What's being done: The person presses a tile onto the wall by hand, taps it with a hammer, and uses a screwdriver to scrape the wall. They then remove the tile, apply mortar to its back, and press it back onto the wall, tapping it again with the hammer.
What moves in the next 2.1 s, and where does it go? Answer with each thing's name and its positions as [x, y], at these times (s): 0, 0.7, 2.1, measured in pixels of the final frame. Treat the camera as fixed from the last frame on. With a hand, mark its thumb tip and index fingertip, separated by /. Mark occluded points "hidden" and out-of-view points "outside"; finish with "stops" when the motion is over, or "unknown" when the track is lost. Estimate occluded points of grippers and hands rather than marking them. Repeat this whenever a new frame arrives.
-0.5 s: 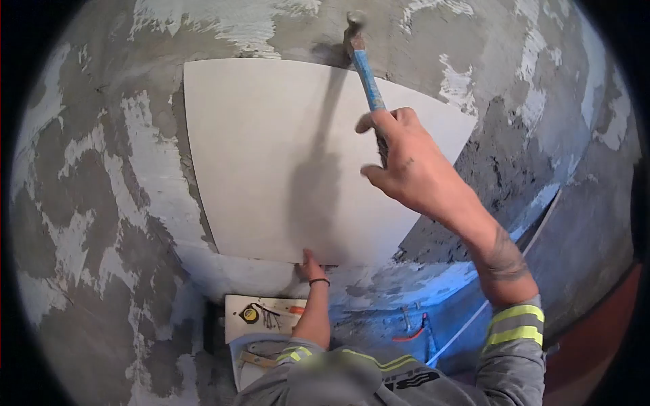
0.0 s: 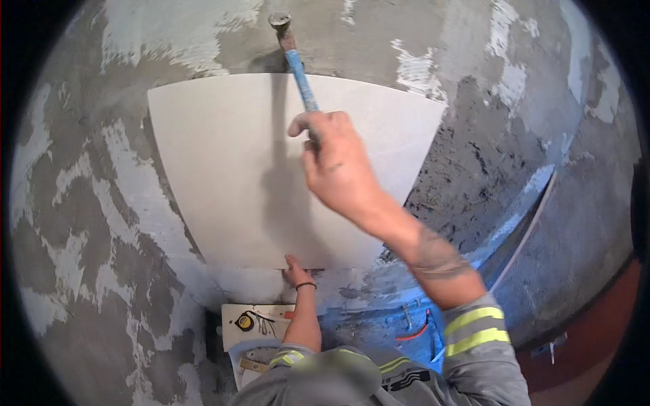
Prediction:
claw hammer with blue handle: [302, 81] [433, 105] [445, 102]
right hand: [315, 146]/[301, 125] [418, 158]/[418, 140] [435, 141]/[450, 146]

